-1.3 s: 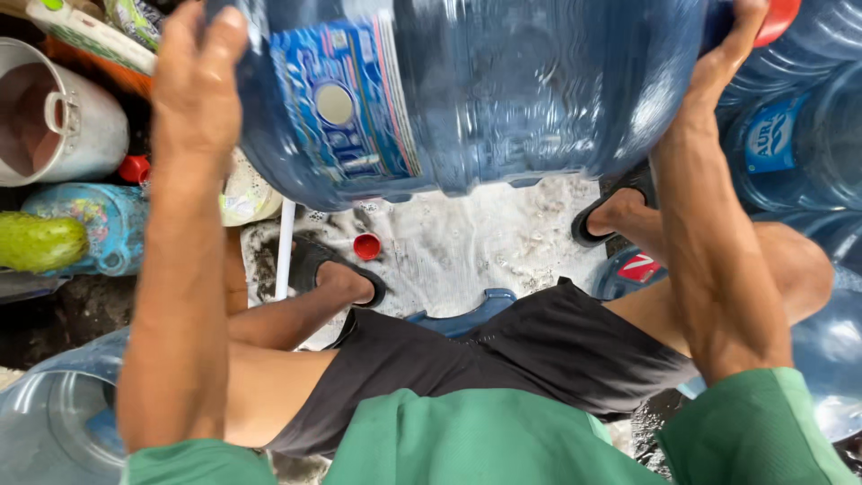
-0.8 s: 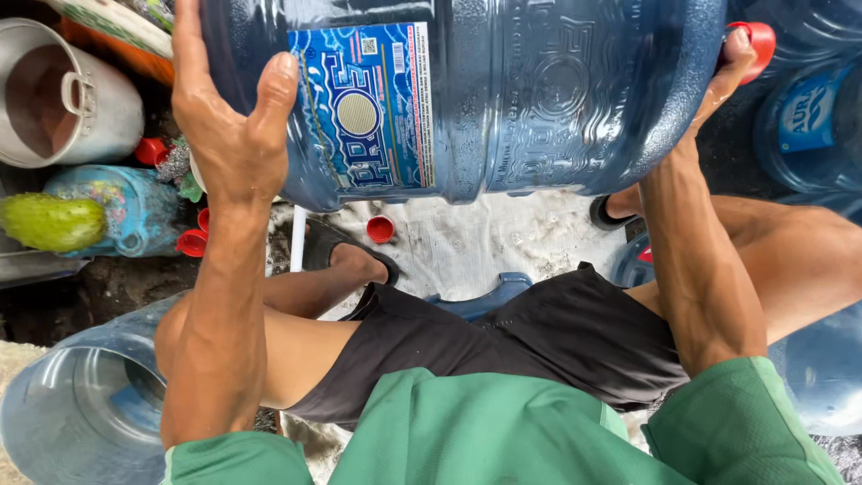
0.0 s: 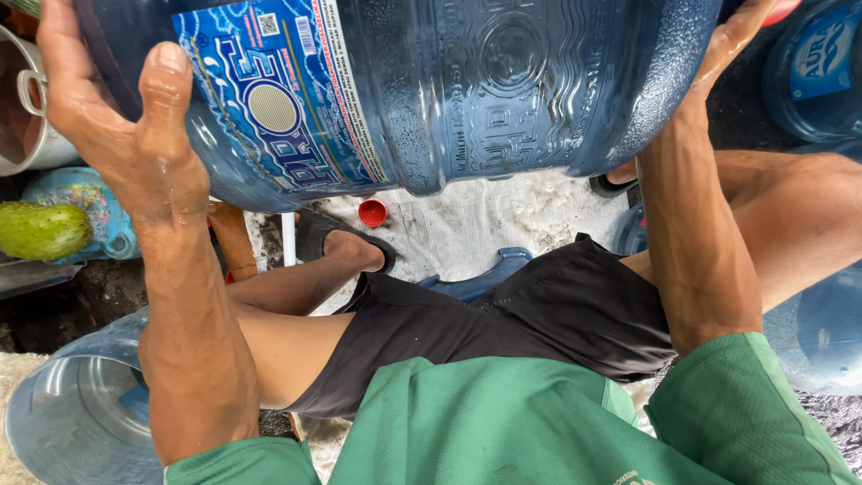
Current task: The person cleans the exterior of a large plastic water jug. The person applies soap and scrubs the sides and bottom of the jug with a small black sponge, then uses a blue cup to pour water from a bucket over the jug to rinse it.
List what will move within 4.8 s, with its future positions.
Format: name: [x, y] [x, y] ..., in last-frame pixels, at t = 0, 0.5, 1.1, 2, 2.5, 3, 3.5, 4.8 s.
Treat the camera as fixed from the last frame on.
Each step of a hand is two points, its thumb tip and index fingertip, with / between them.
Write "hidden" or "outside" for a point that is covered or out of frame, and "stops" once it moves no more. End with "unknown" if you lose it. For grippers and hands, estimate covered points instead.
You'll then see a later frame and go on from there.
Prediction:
large blue water jug with PROF label and red cap: [424, 84] [421, 103] [435, 112] [442, 139] [440, 136] [449, 125] [450, 128] [448, 134]
left hand: [166, 59]/outside [189, 47]/[156, 8] [207, 51]/[186, 47] [324, 73]/[316, 73] [320, 99]/[295, 85] [210, 112]/[220, 106] [225, 168]/[223, 161] [215, 140]/[183, 137]
right hand: [727, 11]/[696, 26] [668, 89]/[644, 86] [629, 4]/[590, 3] [596, 100]/[580, 115] [599, 107]/[572, 114] [569, 101]/[602, 108] [561, 95]/[567, 101] [578, 118]/[574, 108]

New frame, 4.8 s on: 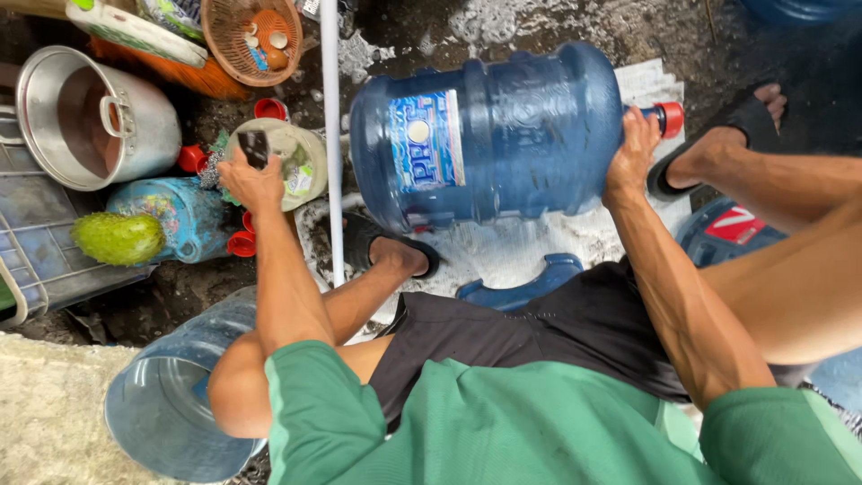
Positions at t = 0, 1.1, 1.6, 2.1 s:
large blue water jug with PROF label and red cap: [490, 137] [483, 121] stops
small black sponge: [253, 147] [540, 63] [569, 120] [558, 193]
left hand: [264, 152]/[236, 150] [523, 103]/[560, 55] [520, 147]/[567, 110] [525, 202]/[566, 182]
right hand: [634, 118]/[629, 106] [630, 106]/[625, 88] stops

